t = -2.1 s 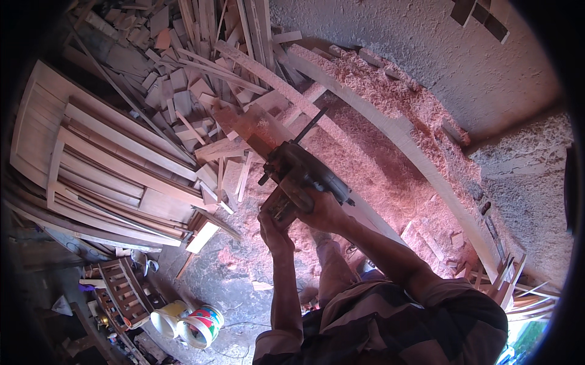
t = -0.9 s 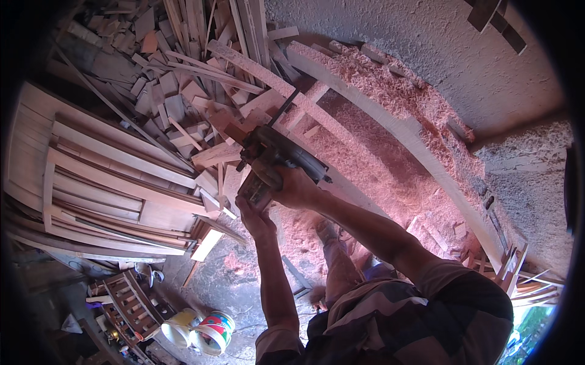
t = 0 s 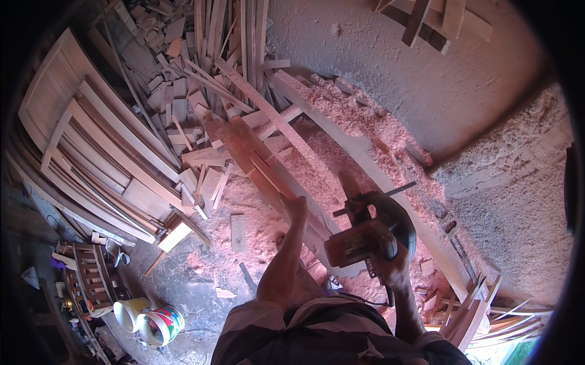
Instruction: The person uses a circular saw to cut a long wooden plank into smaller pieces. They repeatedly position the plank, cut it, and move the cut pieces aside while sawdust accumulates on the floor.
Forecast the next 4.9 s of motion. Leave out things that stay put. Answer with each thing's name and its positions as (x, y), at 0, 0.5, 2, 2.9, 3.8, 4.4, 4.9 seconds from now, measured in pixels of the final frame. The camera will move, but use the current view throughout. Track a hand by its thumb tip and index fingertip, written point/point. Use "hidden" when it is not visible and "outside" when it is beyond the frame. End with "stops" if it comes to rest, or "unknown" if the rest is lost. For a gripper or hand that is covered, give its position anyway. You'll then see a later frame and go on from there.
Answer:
circular saw: (373, 233) (410, 278) (399, 277) (395, 281) (359, 285) (340, 276) (339, 277)
short reddish wooden plank: (283, 190) (309, 222) (290, 216) (296, 206) (284, 200) stops
left hand: (303, 193)/(282, 190) (311, 227)/(295, 216) (307, 224)/(277, 224) (309, 210)/(286, 200) (274, 210)/(262, 191) (296, 213)/(304, 203) (290, 217)/(302, 202)
right hand: (375, 254)/(376, 237) (411, 298)/(412, 279) (406, 295)/(408, 275) (398, 299)/(398, 280) (363, 316)/(367, 295) (344, 305)/(346, 284) (341, 306)/(343, 284)

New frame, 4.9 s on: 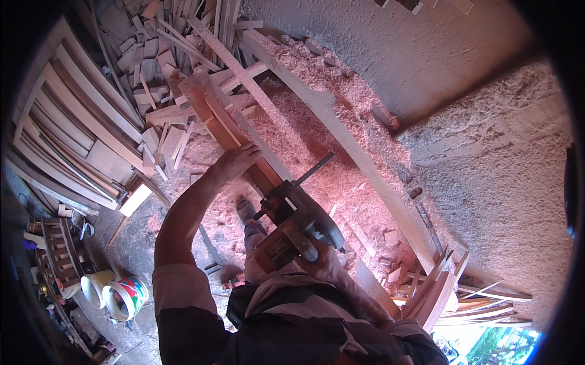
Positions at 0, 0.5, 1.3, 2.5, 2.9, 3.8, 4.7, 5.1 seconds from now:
circular saw: (294, 225) (287, 216) (270, 194) (250, 169) (241, 159) (227, 137) (215, 122) (209, 112)
short reddish wooden plank: (245, 149) (244, 145) (235, 138) (226, 124) (217, 110) (200, 72) stops
left hand: (247, 166)/(259, 151) (243, 162)/(260, 149) (231, 158)/(248, 137) (219, 137)/(235, 122) (213, 127)/(219, 110) (189, 162)/(198, 160) (177, 147)/(188, 143) (171, 138)/(182, 132)
right hand: (296, 259)/(298, 235) (293, 251)/(292, 229) (275, 231)/(272, 207) (251, 202)/(252, 180) (240, 189)/(242, 169) (217, 158)/(220, 143) (204, 139)/(207, 125) (197, 130)/(201, 117)

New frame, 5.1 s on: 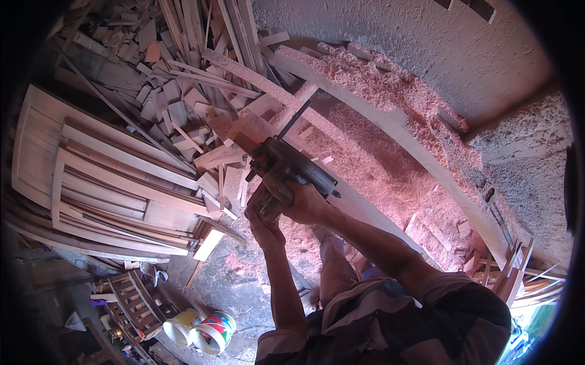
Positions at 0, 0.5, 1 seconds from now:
circular saw: (283, 173) (272, 165) (241, 139)
left hand: (247, 211)/(256, 197) (238, 201)/(246, 189) (206, 182)/(210, 165)
right hand: (281, 205)/(279, 187) (266, 193)/(265, 176) (243, 172)/(239, 152)

